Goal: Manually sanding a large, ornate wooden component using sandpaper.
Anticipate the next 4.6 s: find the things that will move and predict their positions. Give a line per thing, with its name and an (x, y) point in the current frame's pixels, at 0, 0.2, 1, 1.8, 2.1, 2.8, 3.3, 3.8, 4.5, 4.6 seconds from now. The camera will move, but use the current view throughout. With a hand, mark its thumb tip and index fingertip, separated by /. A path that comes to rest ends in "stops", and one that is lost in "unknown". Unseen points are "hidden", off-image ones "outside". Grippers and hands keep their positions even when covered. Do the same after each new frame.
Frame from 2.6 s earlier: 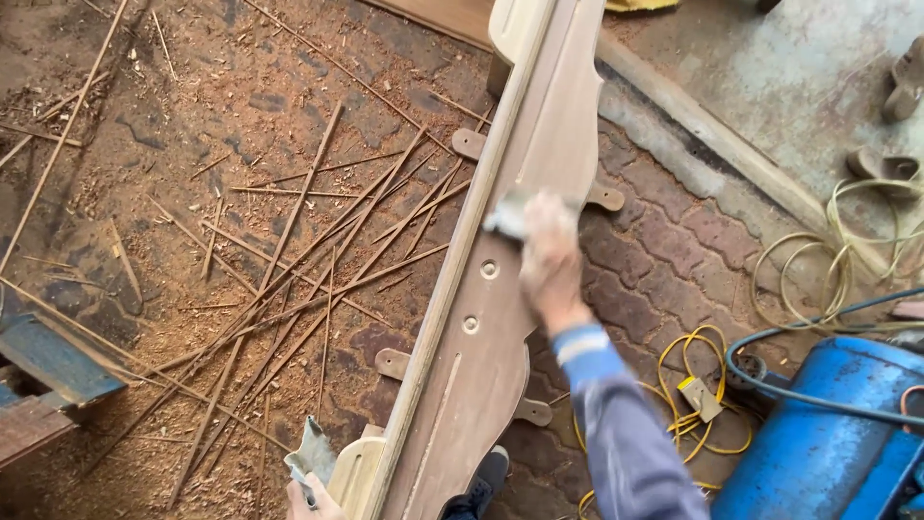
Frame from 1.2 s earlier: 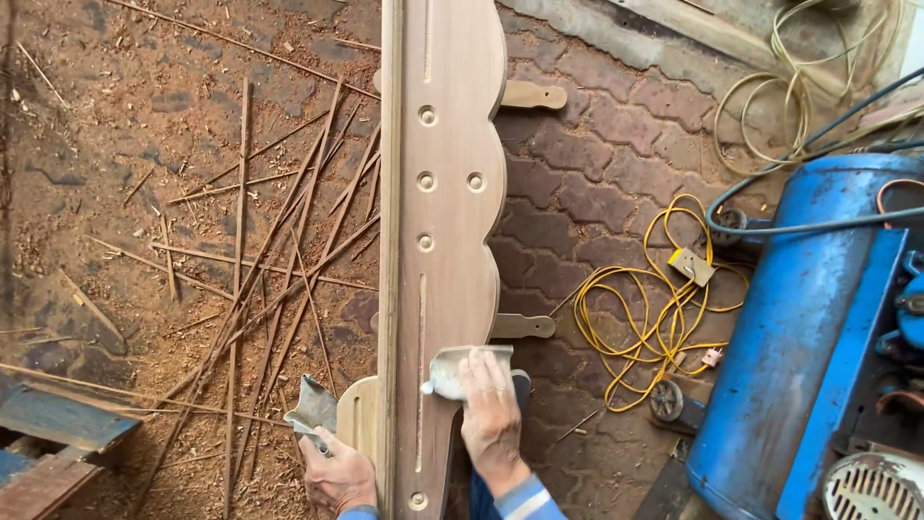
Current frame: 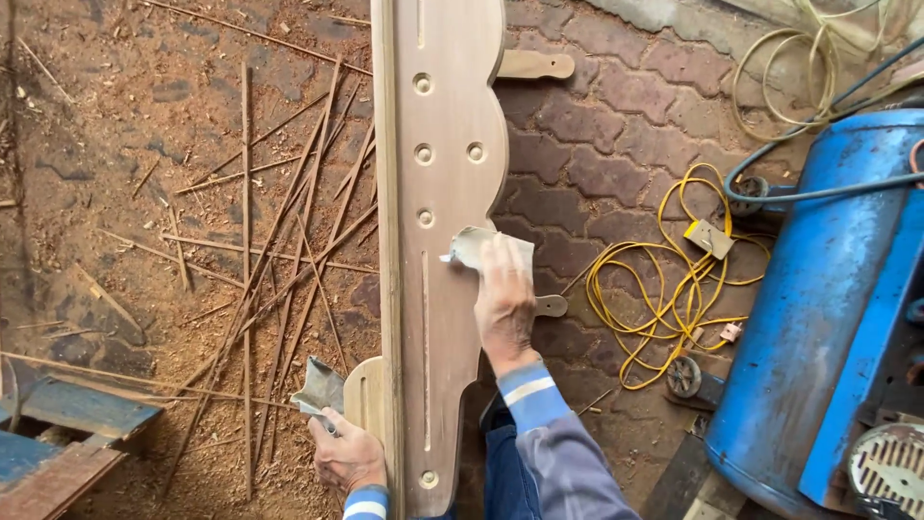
folded pale sandpaper sheet: (485, 251) (470, 349) (463, 227) (433, 483) (441, 328) (439, 477) (442, 462) (430, 383) (421, 407) (422, 325)
crumpled gray-blue sandpaper piece: (319, 390) (324, 392) (316, 399) (321, 401) (318, 399) (319, 400) (319, 402) (322, 406) (320, 413) (321, 417)
left hand: (327, 411)/(321, 419) (330, 411)/(327, 419) (325, 417)/(324, 428) (329, 420)/(331, 421) (328, 421)/(317, 423) (330, 422)/(322, 424) (330, 425)/(318, 429) (329, 427)/(326, 431) (326, 434)/(323, 440) (326, 435)/(320, 440)
right hand: (487, 289)/(483, 259) (479, 352)/(475, 323) (467, 262)/(462, 232) (445, 490)/(432, 466) (449, 358)/(442, 332) (450, 479)/(444, 456) (458, 467)/(450, 442) (443, 387)/(431, 359) (438, 411)/(424, 387) (439, 339)/(426, 311)

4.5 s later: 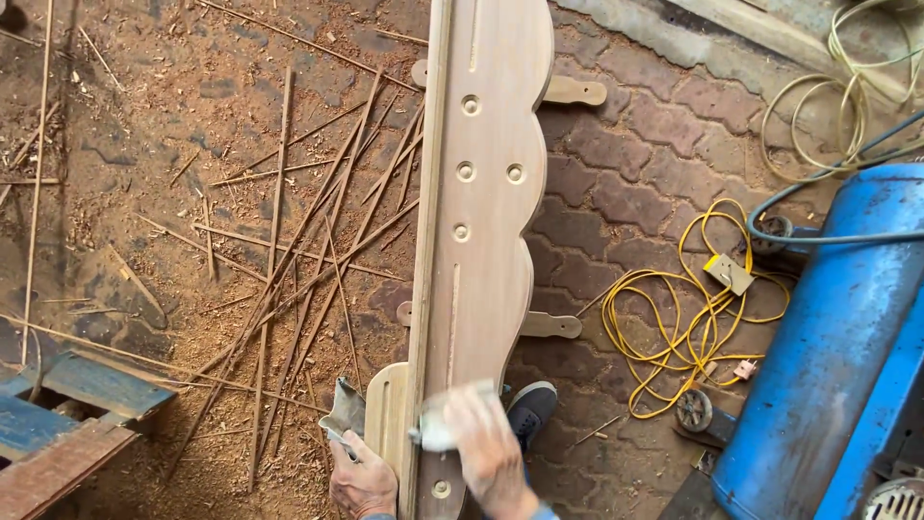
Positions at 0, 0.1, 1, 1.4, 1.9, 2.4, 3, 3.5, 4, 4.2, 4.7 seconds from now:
folded pale sandpaper sheet: (448, 417) (457, 337) (479, 348) (481, 312) (509, 291) (523, 275) (506, 359) (509, 339) (539, 319) (506, 337) (502, 340)
crumpled gray-blue sandpaper piece: (344, 410) (344, 414) (332, 423) (333, 418) (334, 418) (330, 425) (326, 425) (326, 427) (325, 432) stops
left hand: (348, 432)/(343, 438) (349, 434)/(341, 437) (339, 444)/(329, 448) (340, 443)/(334, 446) (341, 440)/(333, 441) (339, 446)/(331, 444) (336, 445)/(326, 445) (336, 447)/(326, 448) (334, 453)/(323, 452) stops
right hand: (463, 424)/(452, 398) (472, 352)/(463, 323) (486, 368)/(482, 337) (485, 345)/(480, 316) (509, 318)/(512, 292) (526, 316)/(535, 290) (515, 365)/(521, 335) (518, 349)/(526, 318) (538, 342)/(544, 320) (517, 356)/(522, 322) (513, 356)/(516, 327)

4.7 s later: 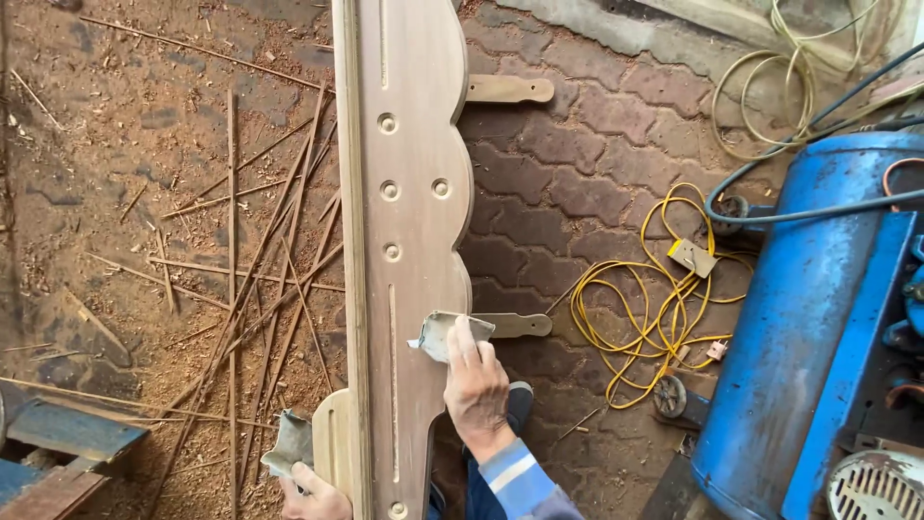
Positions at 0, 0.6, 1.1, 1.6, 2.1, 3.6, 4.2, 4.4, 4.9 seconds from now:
folded pale sandpaper sheet: (445, 335) (453, 265) (444, 304) (442, 342) (441, 324) (399, 496) (397, 502) (391, 424) (388, 459)
crumpled gray-blue sandpaper piece: (289, 445) (299, 437) (295, 441) (297, 444) (298, 442) (296, 424) (301, 420) (303, 419) (315, 419)
left hand: (298, 464)/(294, 463) (306, 459)/(298, 459) (303, 461)/(291, 458) (304, 465)/(294, 461) (306, 462)/(294, 459) (306, 447)/(309, 447) (308, 447)/(312, 448) (311, 446)/(313, 441) (319, 446)/(323, 440)
right hand: (458, 350)/(457, 321) (461, 300)/(465, 274) (453, 324)/(457, 300) (457, 352)/(456, 324) (452, 338)/(457, 314) (412, 502)/(401, 476) (413, 507)/(396, 483) (405, 442)/(388, 417) (401, 468)/(383, 451)

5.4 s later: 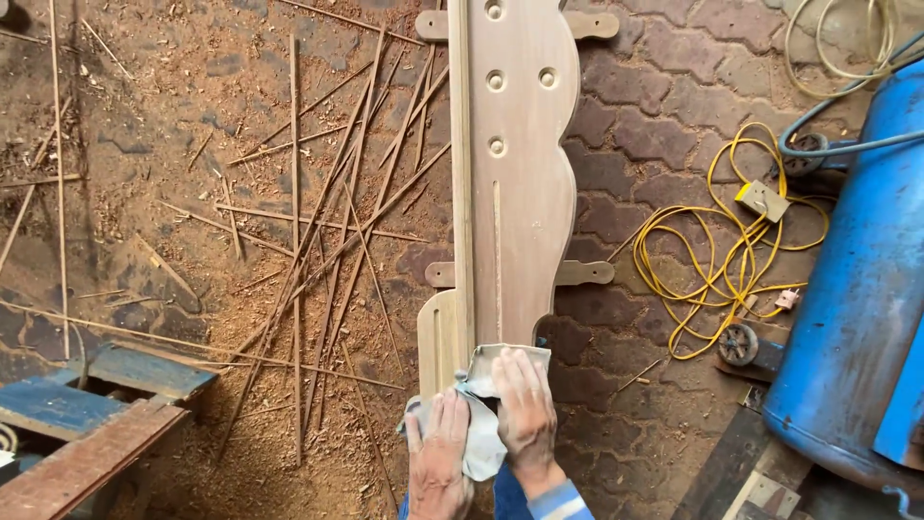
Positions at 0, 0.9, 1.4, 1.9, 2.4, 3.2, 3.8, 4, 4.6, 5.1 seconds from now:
folded pale sandpaper sheet: (501, 368) (495, 285) (499, 257) (482, 340) (500, 327) (490, 224) (495, 186) (497, 246) (535, 210) (517, 261)
crumpled gray-blue sandpaper piece: (465, 433) (446, 321) (442, 314) (451, 308) (450, 311) (449, 314) (451, 318) stops
left hand: (463, 443)/(456, 394) (472, 352)/(451, 307) (440, 347)/(427, 297) (448, 326)/(429, 289) (446, 329)/(427, 289) (451, 326)/(423, 291) (455, 330)/(425, 295) stops
right hand: (509, 379)/(499, 348) (481, 324)/(481, 291) (517, 291)/(511, 277) (479, 361)/(491, 356) (496, 337)/(506, 337) (497, 247)/(494, 252) (498, 214)/(498, 221) (501, 263)/(501, 265) (514, 229)/(551, 208) (511, 262)/(520, 253)

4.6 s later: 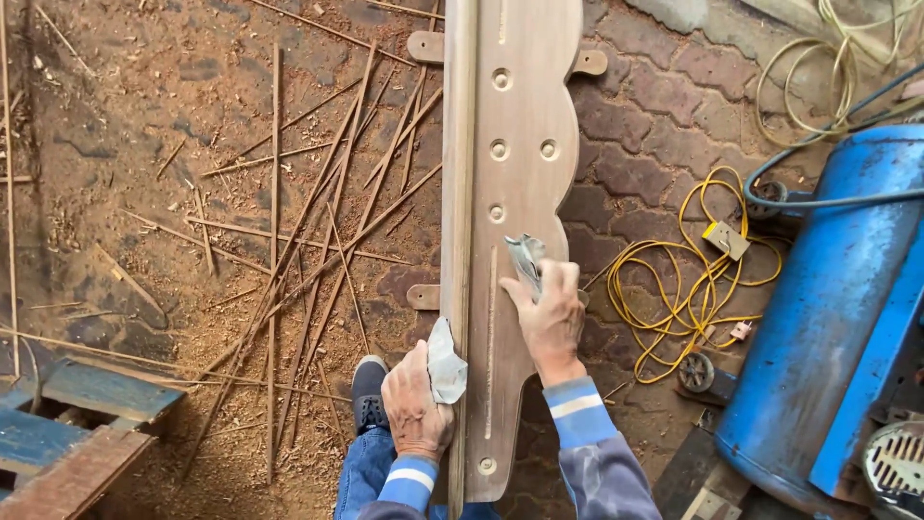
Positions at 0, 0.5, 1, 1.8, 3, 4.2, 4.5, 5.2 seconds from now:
folded pale sandpaper sheet: (525, 261) (509, 313) (501, 334) (490, 245) (487, 364) (496, 312) (488, 353) (556, 349)
right hand: (505, 279)/(541, 260) (503, 315)/(511, 304) (496, 334)/(500, 332) (497, 275)/(499, 286) (492, 365)/(495, 358) (497, 318)/(498, 327) (490, 358)/(496, 353) (548, 367)/(552, 359)

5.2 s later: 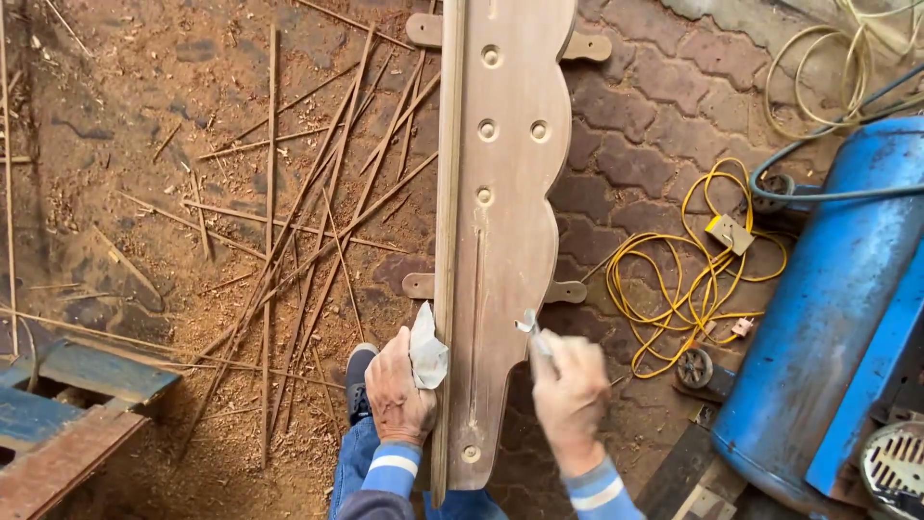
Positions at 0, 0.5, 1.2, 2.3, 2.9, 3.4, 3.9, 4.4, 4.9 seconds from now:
folded pale sandpaper sheet: (536, 335) (499, 253) (490, 356) (533, 243) (542, 247) (535, 296) (509, 239) (518, 229) (502, 209)
right hand: (527, 353)/(532, 345) (504, 282)/(496, 251) (497, 361)/(483, 338) (518, 267)/(512, 256) (538, 274)/(540, 244) (532, 299)/(537, 272) (514, 238)/(507, 214) (524, 228)/(513, 206) (504, 214)/(491, 194)

